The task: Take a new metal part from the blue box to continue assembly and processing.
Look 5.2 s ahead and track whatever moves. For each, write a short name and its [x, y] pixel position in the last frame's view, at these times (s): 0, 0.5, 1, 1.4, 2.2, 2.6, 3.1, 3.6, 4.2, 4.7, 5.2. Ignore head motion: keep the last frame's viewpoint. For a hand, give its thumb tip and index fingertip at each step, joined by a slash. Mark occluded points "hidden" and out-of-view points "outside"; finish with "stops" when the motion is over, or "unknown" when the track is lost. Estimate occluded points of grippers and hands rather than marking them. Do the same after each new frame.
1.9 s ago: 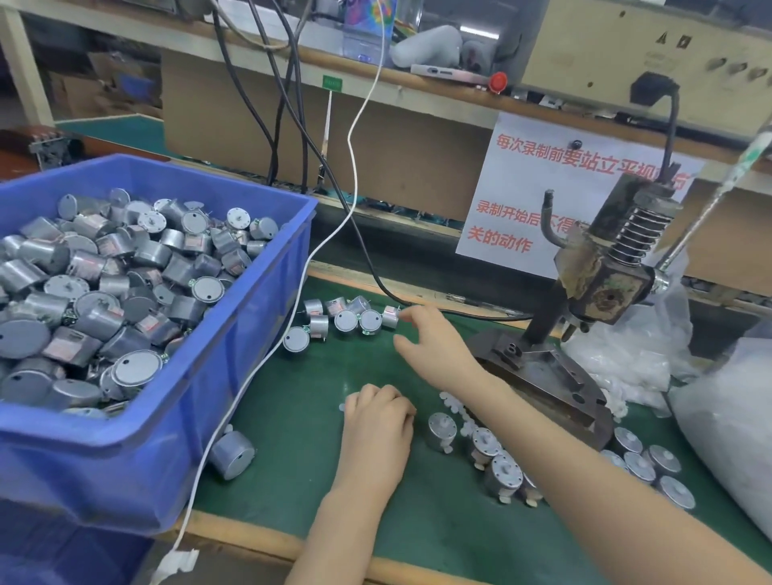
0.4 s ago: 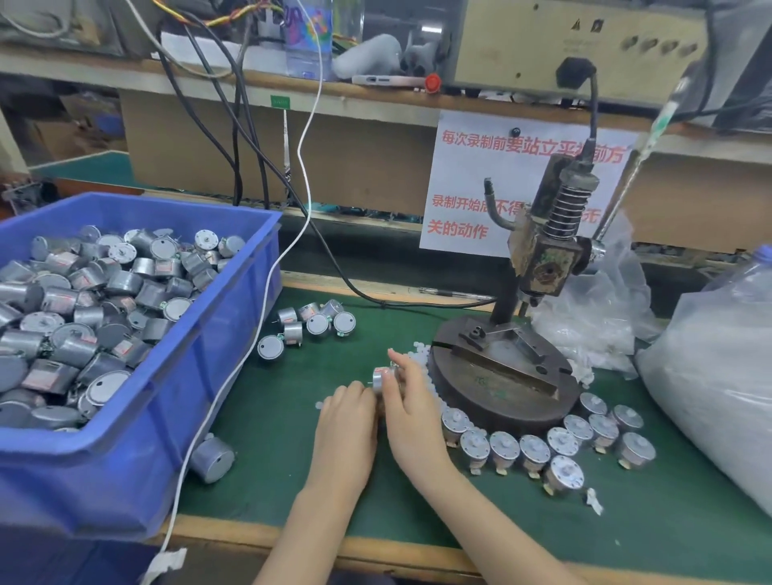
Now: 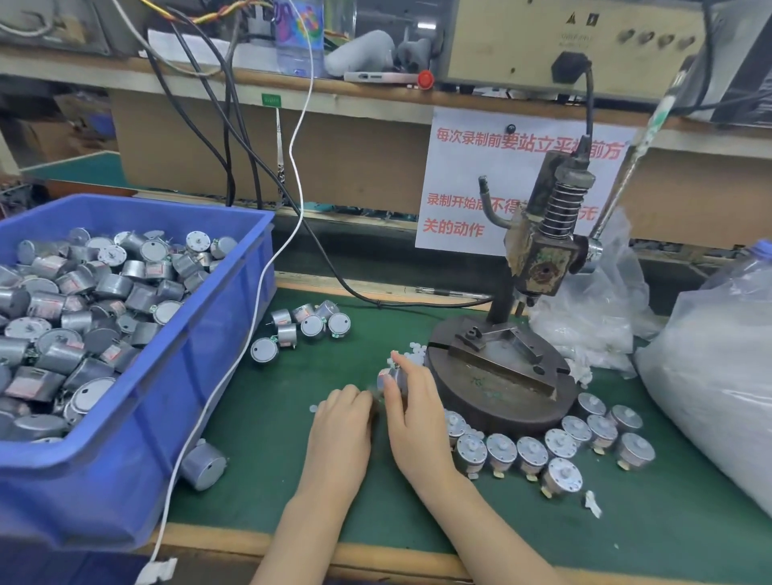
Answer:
small silver cylindrical motor: [390, 381] [381, 404] [372, 403] [370, 403] [372, 398] [366, 399] [386, 437] [501, 338] stops
metal press lever with green tape: [638, 153] [638, 153] [638, 153] [638, 153] [638, 153] [638, 153] [638, 153] [638, 153] [638, 153] [638, 153] [686, 162]
tiny white plastic gear: hidden hidden [363, 417] [363, 417] hidden hidden [376, 430] hidden hidden hidden hidden
left hand: [366, 394]/[373, 399] [364, 401]/[371, 404] [337, 396]/[355, 387] [338, 398]/[357, 390] [328, 397]/[350, 391] [327, 396]/[346, 393] [330, 399]/[350, 393] stops
right hand: [384, 375]/[388, 352] [379, 390]/[380, 359] [372, 388]/[370, 358] [367, 390]/[368, 361] [359, 406]/[352, 358] [351, 455]/[352, 398] [376, 435]/[380, 411] [483, 338]/[500, 321] [484, 335]/[509, 321] [618, 254]/[629, 217] [664, 171]/[679, 138]

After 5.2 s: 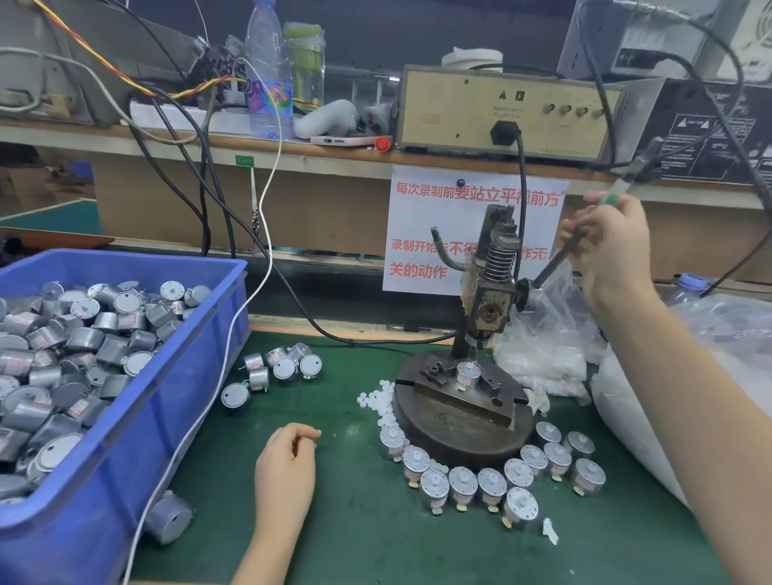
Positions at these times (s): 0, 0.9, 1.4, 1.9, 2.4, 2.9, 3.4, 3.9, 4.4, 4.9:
small silver cylindrical motor: [467, 375] [467, 375] [445, 393] [384, 471] stops
small silver cylindrical motor: [310, 367] [310, 367] [310, 367] [310, 367] [310, 367] [310, 367] [310, 367] [310, 367] [328, 369] [324, 444]
metal press lever with green tape: [595, 217] [556, 209] stops
left hand: [301, 442]/[322, 437] [299, 441]/[322, 437] [299, 440]/[320, 436] [301, 440]/[322, 435] [300, 440]/[322, 433] [300, 440]/[321, 435] [283, 441]/[300, 428] [291, 439]/[309, 427] [288, 438]/[308, 428] [281, 442]/[299, 432]
right hand: [578, 225]/[585, 198] [507, 349]/[513, 335] [432, 394]/[447, 382] [371, 498]/[375, 453] [386, 408]/[374, 403] [368, 414]/[367, 413] [310, 465]/[313, 463] [315, 376]/[309, 343] [324, 359]/[333, 352] [325, 434]/[320, 404]

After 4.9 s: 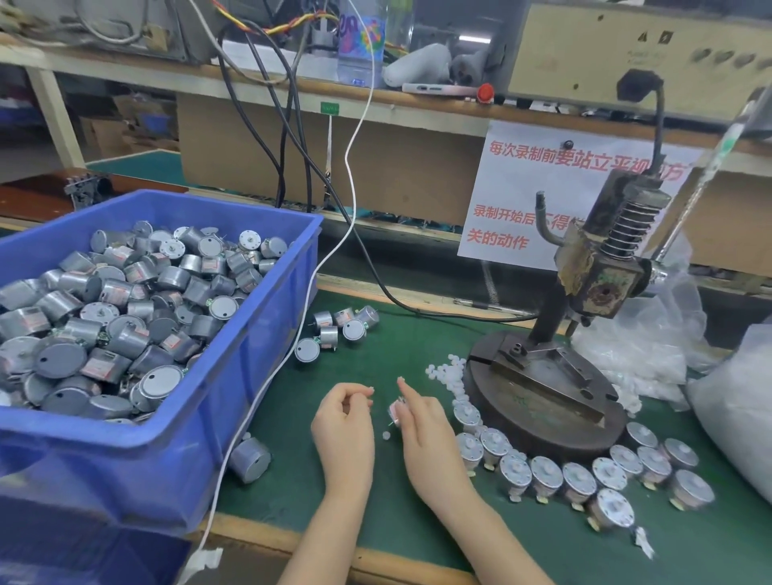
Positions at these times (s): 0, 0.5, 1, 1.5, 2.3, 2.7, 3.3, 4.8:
small silver cylindrical motor: [398, 411] [392, 420] [397, 415] [400, 419] [430, 454] [562, 370] [556, 361] [566, 362]
right hand: [398, 401]/[393, 370] [387, 410]/[385, 375] [383, 425]/[380, 372] [374, 422]/[379, 384] [415, 451]/[424, 438] [543, 369]/[564, 356] [555, 345]/[573, 332] [692, 281]/[695, 261]

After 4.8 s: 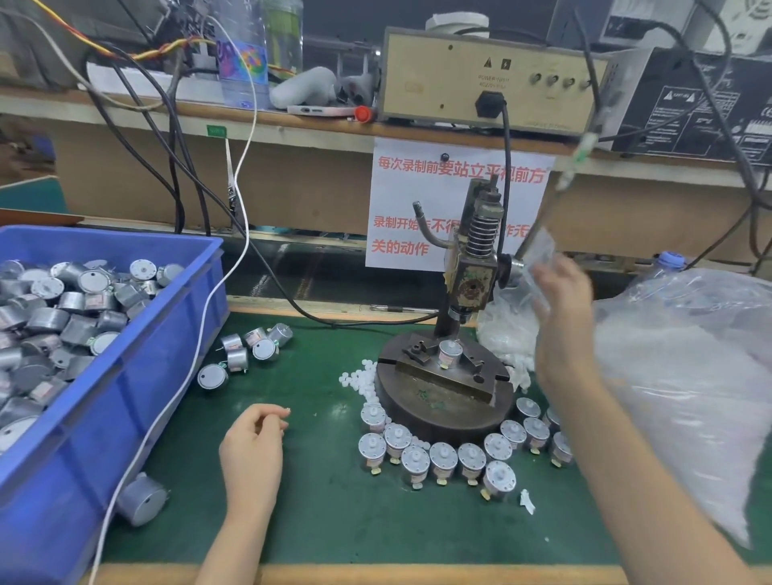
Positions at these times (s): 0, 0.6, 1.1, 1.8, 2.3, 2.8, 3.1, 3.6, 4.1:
small silver cylindrical motor: [450, 353] [468, 376] [544, 450] [523, 459] stops
left hand: [268, 424]/[290, 416] [270, 423]/[292, 416] [274, 423]/[295, 420] [335, 406]/[338, 393] [341, 375]/[342, 377] [325, 417]/[322, 420] [320, 434]/[317, 437] [325, 430]/[325, 426] [314, 425]/[314, 432]
right hand: [533, 270]/[539, 253] [459, 372]/[468, 353] [529, 447]/[540, 430] [553, 447]/[535, 443] [542, 456]/[531, 448] [522, 447]/[510, 433] [379, 386]/[361, 377] [288, 361]/[273, 337] [267, 349]/[270, 333]

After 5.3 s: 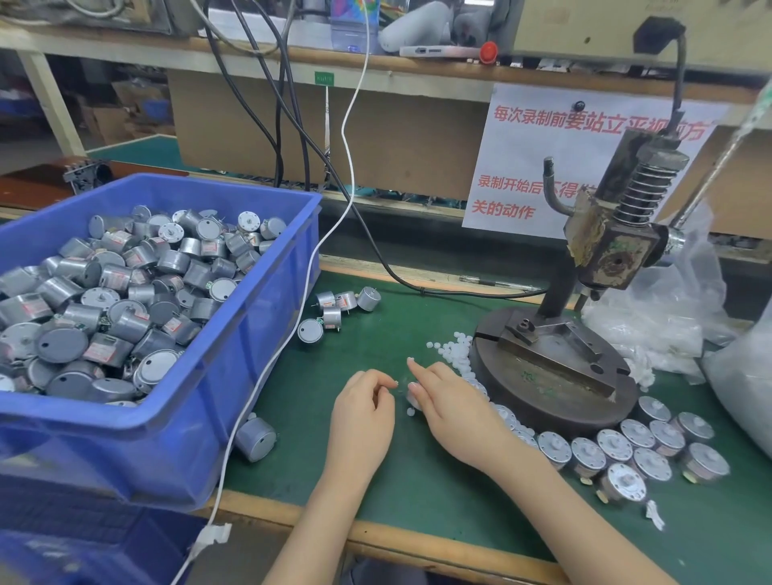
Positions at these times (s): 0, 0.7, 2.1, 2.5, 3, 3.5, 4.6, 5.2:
small silver cylindrical motor: [414, 397] hidden [493, 348] [538, 342] [569, 343] [572, 334] [577, 339] [577, 339]
metal press lever with green tape: [727, 154] [727, 154] [727, 154] [727, 154] [727, 154] [727, 154] outside [740, 133]
tiny white plastic gear: [410, 411] hidden hidden [523, 328] hidden hidden hidden hidden
left hand: [378, 387]/[395, 384] [376, 390]/[395, 388] [373, 379]/[379, 386] stops
right hand: [408, 378]/[403, 349] [398, 396]/[391, 353] [463, 351]/[461, 329] [499, 338]/[512, 355] [537, 342]/[557, 325] [539, 328]/[565, 308] outside [731, 246]/[760, 218]

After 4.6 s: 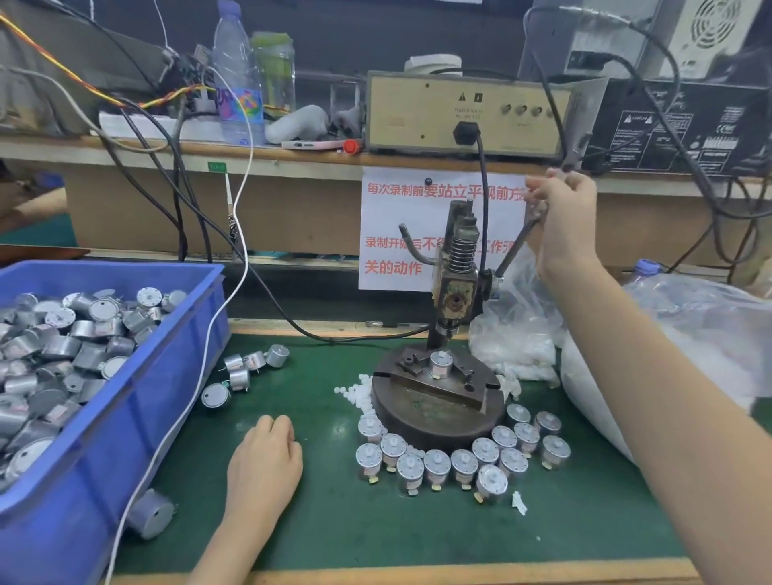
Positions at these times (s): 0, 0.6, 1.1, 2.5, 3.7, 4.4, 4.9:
small silver cylindrical motor: [440, 364] [440, 364] [437, 364] [423, 501] stops
small silver cylindrical motor: [216, 396] [216, 396] [216, 396] [216, 396] [216, 396] [212, 397] [288, 388]
metal press lever with green tape: [538, 211] [521, 203] stops
left hand: [284, 436]/[286, 442] [282, 436]/[285, 438] [282, 433]/[286, 438] [281, 433]/[286, 434] [258, 434]/[270, 430] [261, 435]/[269, 438] [263, 436]/[282, 432]
right hand: [530, 188]/[542, 174] [521, 281]/[538, 259] [430, 359]/[438, 350] [363, 394]/[357, 395] [287, 457]/[290, 447] [220, 413]/[203, 384] [279, 383]/[279, 361]

